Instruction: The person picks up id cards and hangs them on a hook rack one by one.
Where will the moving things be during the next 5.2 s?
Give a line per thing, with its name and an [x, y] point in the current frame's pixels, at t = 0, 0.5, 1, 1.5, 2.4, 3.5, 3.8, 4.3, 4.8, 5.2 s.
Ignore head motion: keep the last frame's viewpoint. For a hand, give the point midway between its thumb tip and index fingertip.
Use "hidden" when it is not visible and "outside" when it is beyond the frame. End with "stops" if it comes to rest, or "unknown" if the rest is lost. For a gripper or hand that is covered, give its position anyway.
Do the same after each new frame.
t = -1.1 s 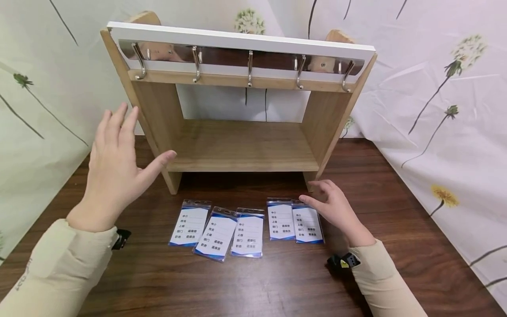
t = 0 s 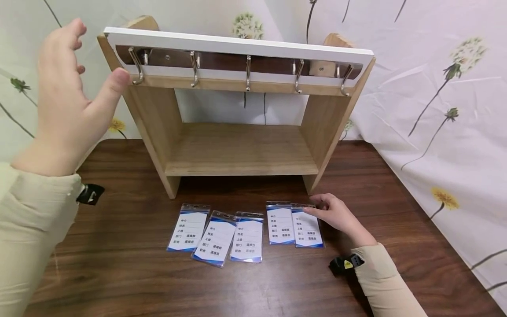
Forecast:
blue and white ID card in clear sleeve: [307, 226] [307, 226] [307, 226] [307, 227] [309, 228] [310, 222] [310, 216] [313, 206] [317, 192] [324, 179]
left hand: [97, 46] [101, 18] [116, 22] [118, 30] stops
right hand: [297, 204] [297, 207] [296, 210] [295, 212] [298, 215] [305, 204] [304, 200] [308, 189] [316, 174] [324, 161]

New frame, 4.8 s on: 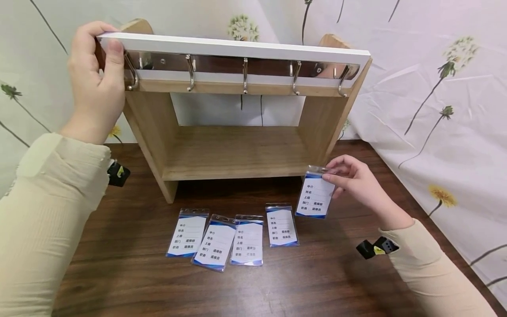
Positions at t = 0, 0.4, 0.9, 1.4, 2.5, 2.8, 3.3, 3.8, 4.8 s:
blue and white ID card in clear sleeve: [316, 193] [323, 180] [328, 169] [333, 155] [335, 123] [333, 121] [334, 121] [333, 121] [329, 119]
right hand: [315, 175] [322, 162] [325, 149] [330, 132] [341, 99] [338, 97] [336, 96] stops

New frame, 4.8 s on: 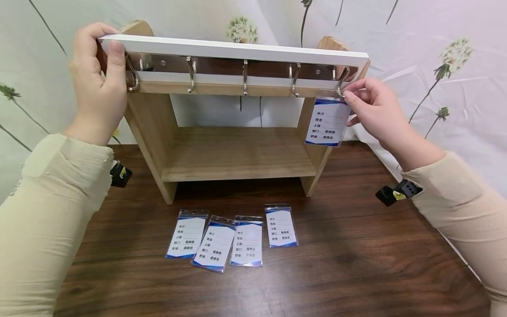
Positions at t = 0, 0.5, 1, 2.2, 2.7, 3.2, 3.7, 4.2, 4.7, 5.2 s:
right hand: [332, 95] [340, 104] [341, 122] [307, 175] [286, 191] [278, 200] [273, 205] [271, 208] [270, 213] [270, 216]

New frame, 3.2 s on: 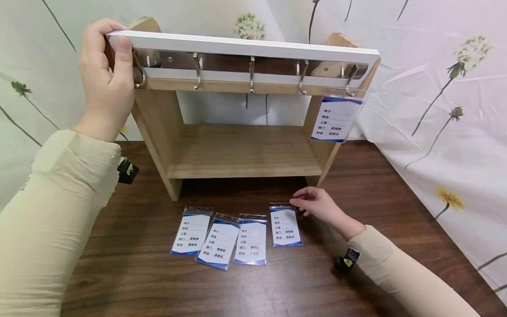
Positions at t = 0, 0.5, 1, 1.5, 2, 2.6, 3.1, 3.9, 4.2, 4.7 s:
blue and white ID card in clear sleeve: [285, 225] [285, 225] [285, 225] [285, 226] [286, 227] [288, 232] [288, 231] [292, 224] [293, 220] [294, 208]
right hand: [282, 199] [278, 204] [276, 207] [275, 212] [274, 215] [276, 220] [277, 219] [284, 204] [286, 198] [289, 187]

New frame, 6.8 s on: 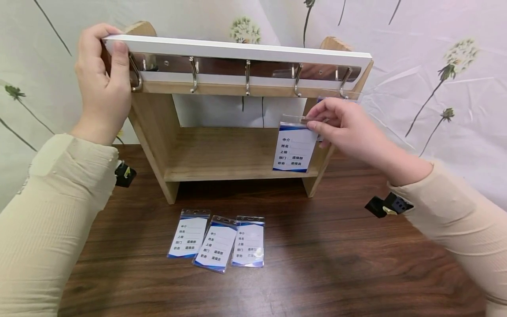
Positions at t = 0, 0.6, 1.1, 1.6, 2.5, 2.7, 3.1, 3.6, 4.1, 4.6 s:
blue and white ID card in clear sleeve: [295, 145] [297, 131] [294, 122] [292, 122] [294, 125] [295, 126] [292, 124] [291, 120] stops
right hand: [297, 123] [299, 105] [295, 97] stops

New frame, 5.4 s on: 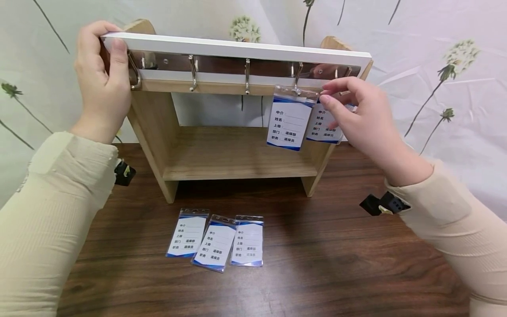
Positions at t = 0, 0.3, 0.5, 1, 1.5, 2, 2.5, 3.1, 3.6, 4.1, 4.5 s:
right hand: [310, 96] [312, 106] [314, 116] [309, 136] [303, 148] [289, 166] [273, 183] [260, 199] [253, 208] [248, 214] [245, 217]

